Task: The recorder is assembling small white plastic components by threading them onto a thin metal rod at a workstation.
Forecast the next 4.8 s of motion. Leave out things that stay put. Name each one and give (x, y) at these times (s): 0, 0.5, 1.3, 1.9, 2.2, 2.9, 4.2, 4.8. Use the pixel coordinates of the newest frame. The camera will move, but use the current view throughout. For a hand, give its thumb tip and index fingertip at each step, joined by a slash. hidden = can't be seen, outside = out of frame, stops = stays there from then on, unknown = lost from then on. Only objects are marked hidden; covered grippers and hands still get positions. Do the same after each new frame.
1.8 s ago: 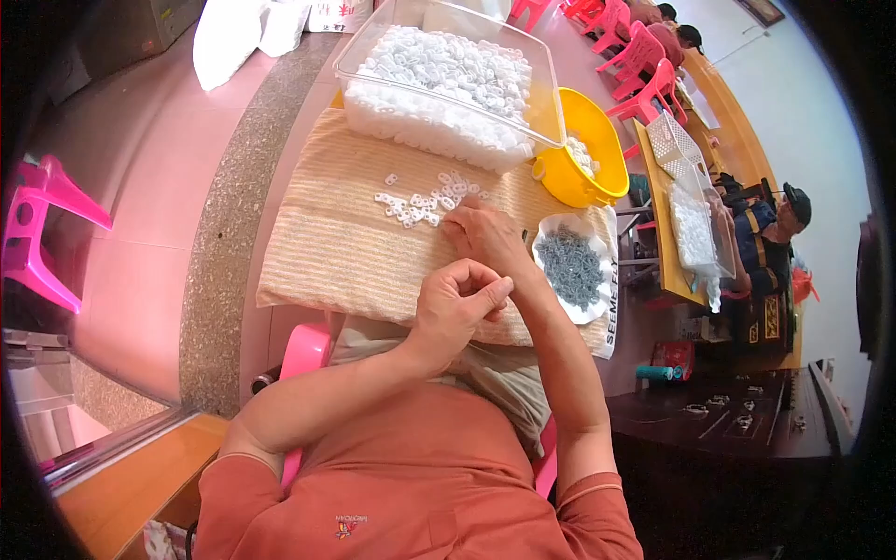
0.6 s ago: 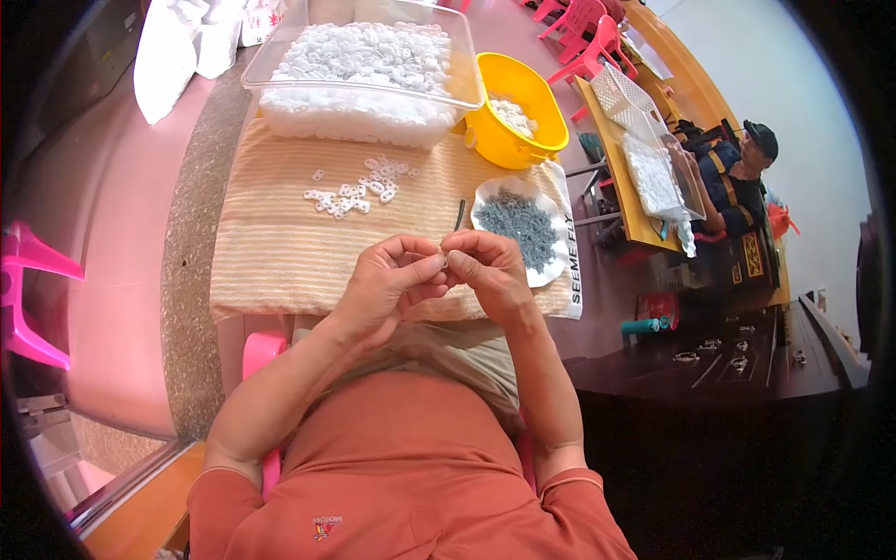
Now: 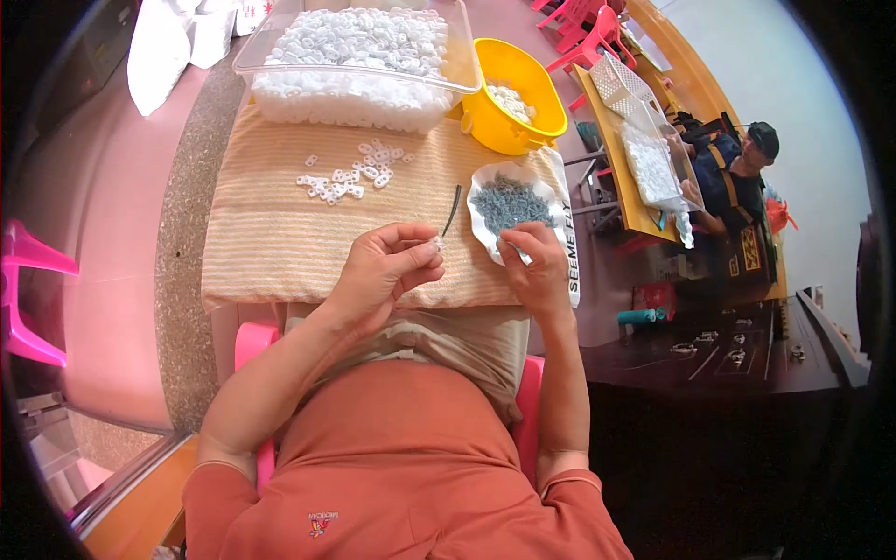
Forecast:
small white plastic insert: (438, 244) (438, 244) (443, 254) (449, 266) (450, 267) (445, 263) stops
tiny metal spring: hidden hidden hidden (493, 258) (458, 266) (447, 255) (444, 258) hidden
left hand: (429, 245)/(433, 235) (432, 247)/(433, 238) (438, 257)/(439, 247) (442, 266)/(447, 256) (442, 265)/(447, 255) (435, 261)/(440, 253) (437, 264)/(441, 258) (438, 270)/(442, 263)
right hand: (505, 244)/(507, 233) (498, 263)/(505, 246) (509, 262)/(509, 255) (502, 265)/(502, 259) (467, 268)/(463, 261) (458, 261)/(451, 258) (458, 263)/(449, 261) (453, 270)/(446, 267)

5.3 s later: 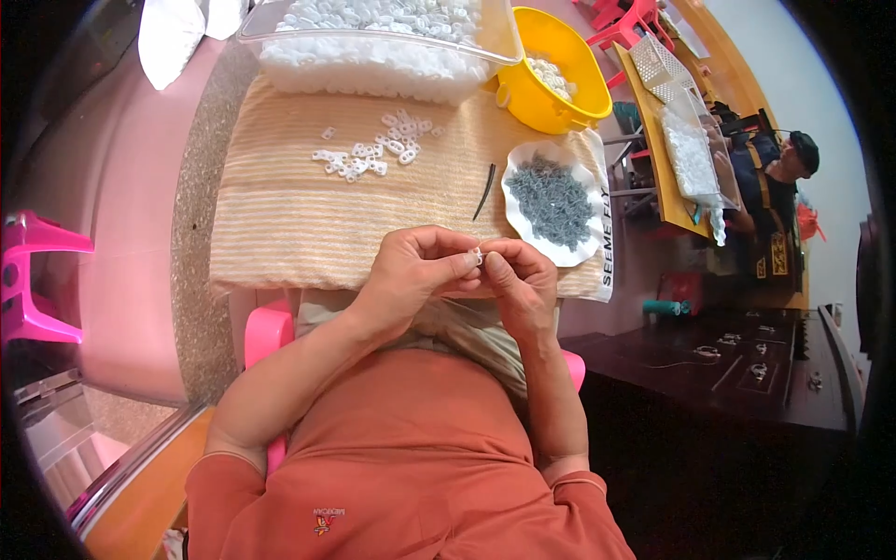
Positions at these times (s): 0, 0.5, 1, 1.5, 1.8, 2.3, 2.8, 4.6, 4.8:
small white plastic insert: (476, 256) (478, 261) (483, 256) (473, 234) (475, 233) (470, 228) (468, 226) (436, 218) (437, 219)
white oval two-hole plastic shell: (407, 155) (407, 155) (407, 155) (407, 155) (407, 155) hidden hidden (457, 210) (456, 210)
left hand: (470, 256)/(478, 247) (475, 262)/(483, 252) (477, 258)/(482, 248) (461, 235)/(467, 223) (461, 237)/(466, 221) (460, 231)/(466, 216) (456, 228)/(460, 216) (429, 220)/(430, 211) (430, 220)/(432, 213)
right hand: (492, 256)/(482, 251) (491, 257)/(479, 256) (495, 254)/(485, 250) (505, 200)/(493, 199) (434, 175)/(426, 159) (422, 169)/(428, 161) (425, 186)/(422, 174) (459, 230)/(455, 201) (460, 230)/(453, 202)

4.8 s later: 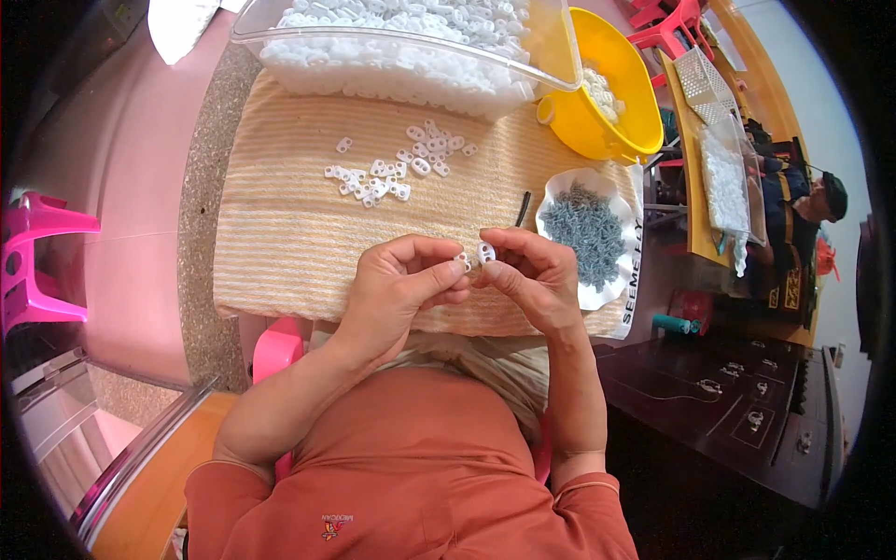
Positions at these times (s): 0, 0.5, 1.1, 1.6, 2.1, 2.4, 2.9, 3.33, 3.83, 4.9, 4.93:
white oval two-hole plastic shell: (486, 253) (486, 256) (480, 261) (478, 266) (481, 267) (483, 274) (486, 296) (497, 321) (529, 308) hidden hidden
right hand: (486, 269)/(482, 235) (487, 271)/(482, 239) (482, 276)/(476, 244) (481, 282)/(472, 248) (482, 282)/(476, 250) (485, 286)/(478, 253) (490, 308)/(482, 269) (496, 319)/(492, 287) (531, 293)/(534, 272) (438, 170)/(443, 149) (436, 169)/(441, 150)

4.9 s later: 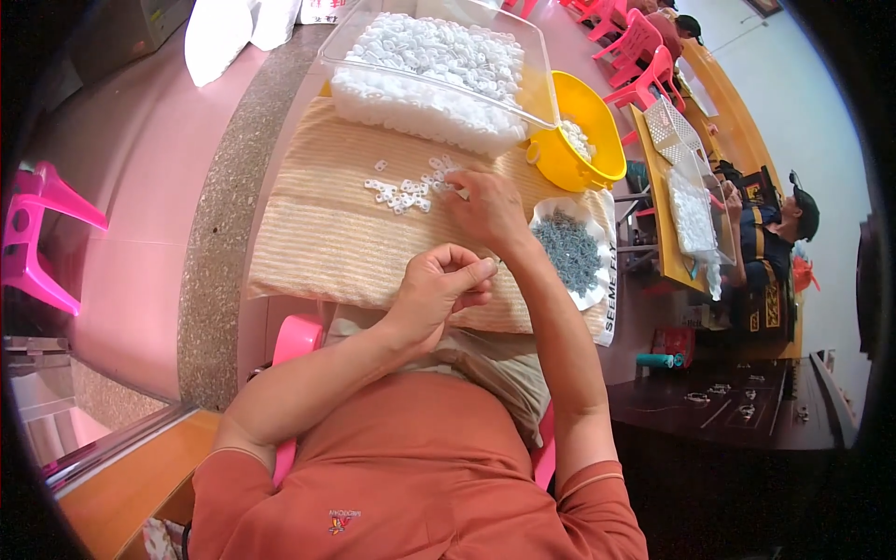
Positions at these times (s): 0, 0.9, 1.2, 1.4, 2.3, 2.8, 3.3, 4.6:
white oval two-hole plastic shell: (435, 185) (435, 185) (435, 185) (435, 185) (435, 185) (444, 199) (453, 215) (459, 238)
left hand: (486, 263)/(480, 266) (479, 256)/(473, 260) (479, 255)/(473, 257) (479, 255)/(473, 258) (477, 253)/(471, 259) (475, 252)/(470, 257) (454, 232)/(446, 227) (454, 235)/(453, 228)
right hand: (449, 194)/(453, 180) (446, 212)/(451, 205) (455, 204)/(457, 195) (465, 195)/(469, 187) (468, 201)/(466, 190) (447, 206)/(450, 196) (459, 219)/(461, 217) (465, 202)/(464, 194)

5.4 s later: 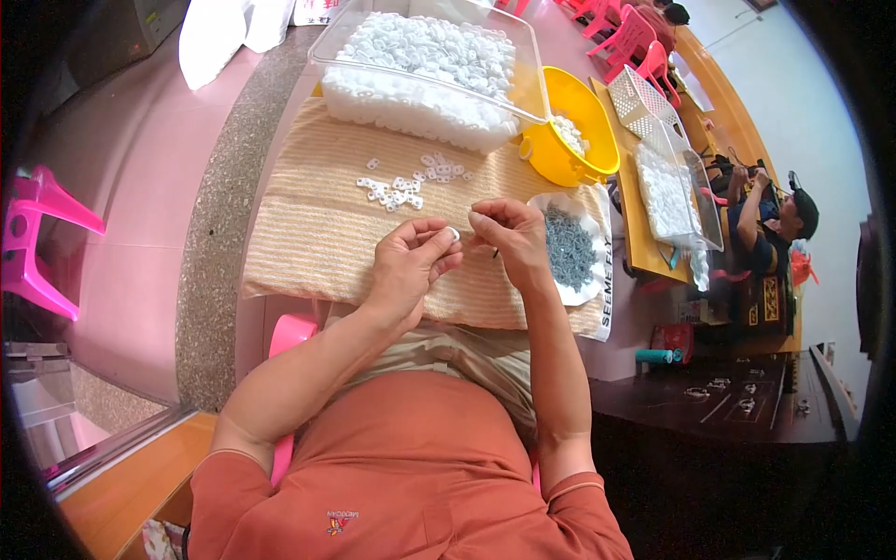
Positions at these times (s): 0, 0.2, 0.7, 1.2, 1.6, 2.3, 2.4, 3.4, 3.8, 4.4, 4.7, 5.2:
white oval two-hole plastic shell: (454, 234) (454, 233) (451, 194) stops
small white plastic insert: (470, 214) (471, 219) (467, 225) (472, 236) (475, 246) (481, 259) (481, 263) (484, 271) (485, 274) (487, 278) stops
left hand: (447, 232)/(446, 224) (445, 232)/(446, 223) (456, 228)/(459, 218) (465, 239)/(469, 237) (464, 246)/(468, 247) (477, 261)/(477, 253) (478, 265)/(478, 257) (482, 275)/(481, 268) (483, 277)/(481, 270) (485, 280)/(483, 273) stops
right hand: (475, 215)/(474, 212) (479, 223)/(475, 217) (472, 235)/(471, 225) (475, 247)/(475, 237) (480, 258)/(478, 248) (547, 292)/(553, 278) (557, 292)/(563, 281) (543, 296)/(553, 282) (542, 294)/(547, 287) (543, 291)/(545, 290) stops

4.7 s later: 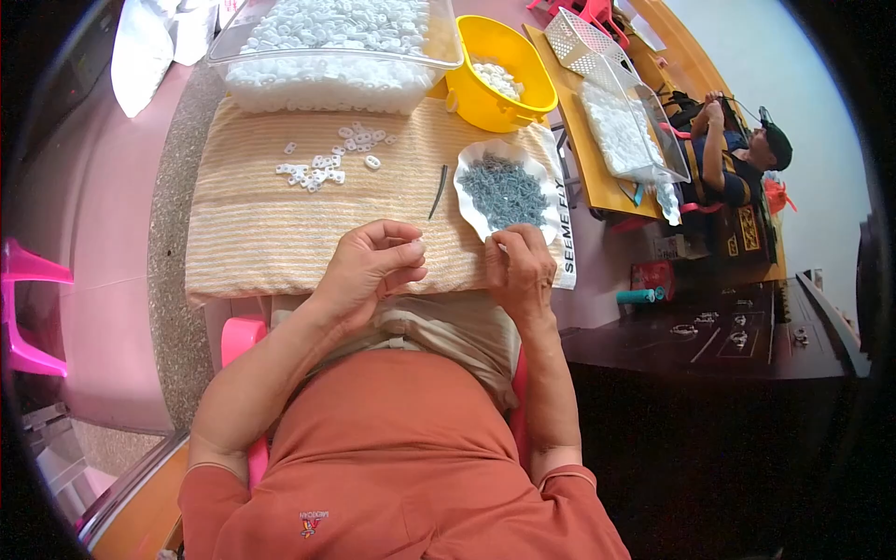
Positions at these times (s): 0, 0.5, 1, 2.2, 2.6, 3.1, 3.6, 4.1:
small white plastic insert: (421, 241) (427, 245) (437, 254) (424, 251) (425, 254) (429, 256) (425, 256) (428, 248)
tiny metal spring: hidden (490, 237) (444, 251) (430, 247) (432, 251) hidden hidden hidden
left hand: (419, 243)/(417, 237) (423, 249)/(424, 239) (428, 258)/(432, 250) (416, 250)/(423, 242) (417, 251)/(423, 245) (420, 255)/(427, 248) (421, 258)/(426, 247) (421, 249)/(426, 240)
right hand: (496, 241)/(500, 240) (493, 240)/(497, 240) (446, 260)/(444, 260) (439, 250)/(434, 250) (440, 251)/(433, 253) (443, 252)/(434, 254) (438, 255)/(430, 255) (447, 251)/(435, 243)

